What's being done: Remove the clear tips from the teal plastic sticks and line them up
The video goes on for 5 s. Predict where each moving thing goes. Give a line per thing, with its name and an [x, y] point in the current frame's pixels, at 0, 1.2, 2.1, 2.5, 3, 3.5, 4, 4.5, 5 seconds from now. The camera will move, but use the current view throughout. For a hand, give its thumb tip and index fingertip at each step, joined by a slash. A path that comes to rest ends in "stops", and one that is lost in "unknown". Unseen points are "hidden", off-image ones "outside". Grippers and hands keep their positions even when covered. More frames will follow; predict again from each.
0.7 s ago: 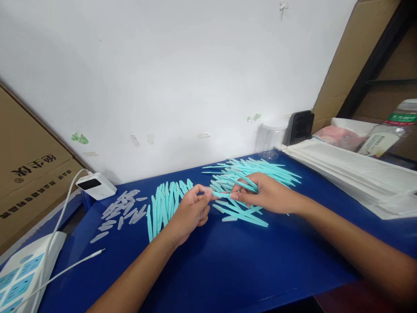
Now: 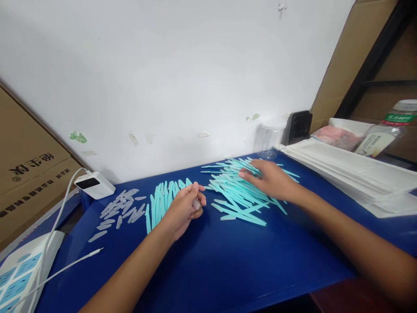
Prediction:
first bunch of teal plastic sticks: [251, 170] [240, 175] [236, 182] [238, 187] [240, 177] [248, 164] [247, 167] [249, 178] [252, 182]
small handful of clear plastic tips: [196, 203] [203, 199] [208, 190] [207, 200] [206, 194] [206, 202] [206, 192] [207, 196] [208, 200]
left hand: [203, 182]/[204, 191] [212, 189]/[220, 190] [212, 188]/[217, 190] [220, 195]/[217, 201] [212, 187]/[217, 197] [217, 193]/[220, 193] [209, 187]/[218, 195] [216, 194]/[210, 205] [219, 197]/[212, 210]
right hand: [239, 174]/[248, 179] [235, 185]/[242, 192] [237, 193]/[241, 193] [232, 200]/[237, 197] [233, 182]/[240, 186] [244, 167]/[244, 177] [240, 172]/[246, 187] [238, 189]/[237, 191] [238, 193]/[237, 196]

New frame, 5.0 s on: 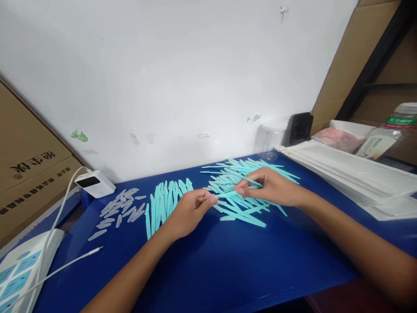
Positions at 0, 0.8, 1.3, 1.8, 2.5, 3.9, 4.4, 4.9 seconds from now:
first bunch of teal plastic sticks: [251, 183] [257, 164] [257, 166] [248, 175] [226, 189] hidden hidden hidden
second bunch of teal plastic sticks: [186, 186] [186, 186] [186, 186] [186, 186] [186, 186] [186, 186] [178, 192] [187, 192]
small handful of clear plastic tips: [207, 200] [194, 202] [200, 201] [203, 191] [208, 188] hidden hidden hidden
left hand: [218, 198]/[212, 211] [202, 194]/[210, 183] [214, 195]/[217, 185] [205, 183]/[210, 191] [209, 186]/[208, 188] [159, 172]/[160, 177] [151, 172]/[157, 172] [159, 177]/[164, 173]
right hand: [238, 193]/[236, 196] [248, 167]/[248, 168] [245, 170]/[248, 175] [243, 173]/[244, 190] [236, 192]/[234, 193] [224, 185]/[227, 190] [177, 201]/[188, 194] [191, 199]/[197, 198]

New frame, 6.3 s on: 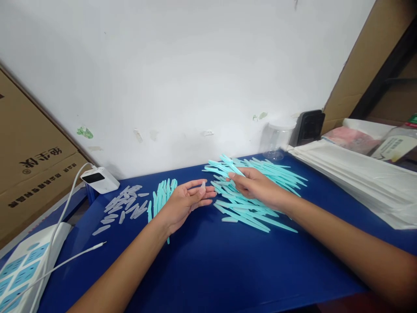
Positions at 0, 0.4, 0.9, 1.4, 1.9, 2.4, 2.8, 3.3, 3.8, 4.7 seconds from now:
second bunch of teal plastic sticks: [231, 167] [237, 166] [234, 167] [229, 178] [243, 167] [242, 165] [240, 167] [236, 171] [236, 175] [230, 182]
small handful of clear plastic tips: [202, 187] [199, 184] [202, 178] [209, 191] [204, 191] [199, 191] [201, 190] [203, 189] [205, 188] [215, 197]
left hand: [209, 188]/[208, 182] [205, 185]/[205, 183] [205, 183]/[204, 176] [214, 193]/[213, 188] [191, 196]/[198, 178] [203, 199]/[207, 180] [206, 191]/[207, 179] [210, 191]/[201, 178] [211, 192]/[202, 176] [218, 196]/[208, 181]
right hand: [229, 173]/[230, 183] [230, 175]/[240, 183] [230, 178]/[236, 185] [226, 185]/[229, 193] [236, 169]/[242, 175] [238, 168]/[247, 178] [234, 170]/[241, 181] [231, 175]/[230, 184] [231, 187]/[236, 190] [221, 194]/[238, 200]

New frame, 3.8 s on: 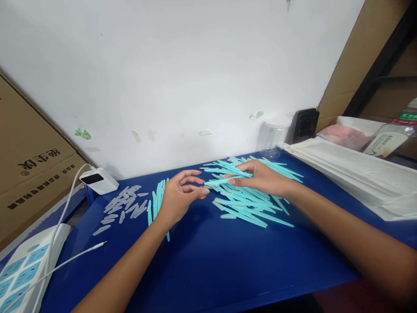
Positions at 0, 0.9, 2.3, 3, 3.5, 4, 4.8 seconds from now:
second bunch of teal plastic sticks: [233, 172] [227, 179] [251, 158] [243, 158] stops
small handful of clear plastic tips: [204, 186] [214, 195] hidden hidden hidden hidden hidden
teal plastic stick: hidden hidden [151, 225] [151, 225] [151, 225] [143, 213] [148, 216]
left hand: [209, 190]/[200, 174] [217, 193]/[207, 180] [166, 181]/[158, 185] [143, 199]/[134, 185] [146, 208]/[140, 187] [140, 200]/[136, 196] [132, 189]/[128, 201]
right hand: [229, 184]/[234, 187] [220, 191]/[236, 196] [248, 160]/[254, 167] [239, 160]/[241, 168] stops

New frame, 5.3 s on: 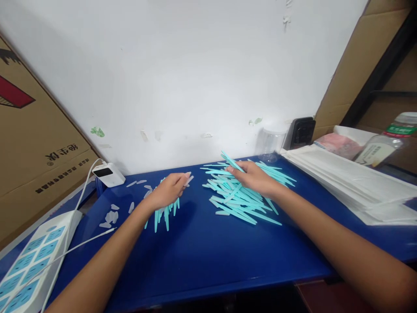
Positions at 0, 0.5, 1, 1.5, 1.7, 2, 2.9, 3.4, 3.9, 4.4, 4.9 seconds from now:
second bunch of teal plastic sticks: [233, 163] [231, 166] [233, 164] [232, 164] [231, 167] [227, 175] [221, 179] [238, 167] [232, 166] [226, 178] [228, 184]
large handful of clear plastic tips: [187, 181] [198, 183] [196, 184] [197, 186] [197, 188] [197, 184] [193, 181] [191, 179] [199, 183] [201, 185] [202, 192]
left hand: [190, 174]/[181, 186] [198, 183]/[191, 194] [198, 184]/[190, 194] [199, 186]/[190, 196] [200, 188]/[191, 197] [199, 184]/[194, 196] [192, 173]/[194, 189] [193, 174]/[193, 186] [201, 185]/[202, 194] [204, 188]/[201, 200] [206, 192]/[200, 205]
right hand: [227, 167]/[232, 177] [225, 172]/[234, 182] [226, 173]/[227, 177] [226, 177]/[229, 181] [226, 179]/[229, 184] [219, 185]/[221, 188] [212, 189]/[217, 195] [230, 171]/[235, 174] [227, 170]/[232, 180] [225, 187]/[232, 188] [227, 192]/[236, 194]

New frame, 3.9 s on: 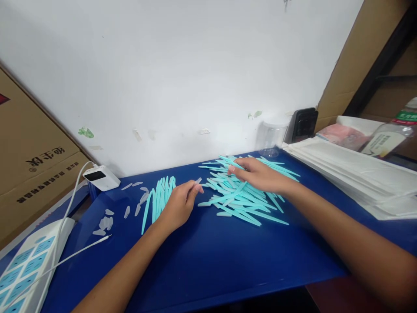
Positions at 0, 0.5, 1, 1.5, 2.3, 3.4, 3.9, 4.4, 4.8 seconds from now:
second bunch of teal plastic sticks: [233, 163] [227, 177] [229, 182] [229, 182] [227, 187] hidden hidden hidden hidden
large handful of clear plastic tips: [197, 183] [200, 185] [202, 193] [202, 191] [206, 197] [176, 185] [187, 187] [183, 186] [183, 186]
teal plastic stick: hidden hidden hidden hidden hidden [204, 202] [208, 196] [205, 209] [209, 213]
left hand: [200, 185]/[202, 194] [203, 188]/[201, 200] [206, 192]/[200, 206] [206, 190]/[201, 205] [213, 193]/[208, 210] [173, 168]/[177, 182] [181, 169]/[187, 184] stops
right hand: [228, 167]/[233, 178] [226, 186]/[234, 187] [229, 192]/[238, 193] [230, 194]/[243, 192] [223, 197]/[231, 199] [210, 205]/[218, 213] [205, 210]/[209, 214] [209, 238]/[215, 221] [218, 232]/[215, 229]

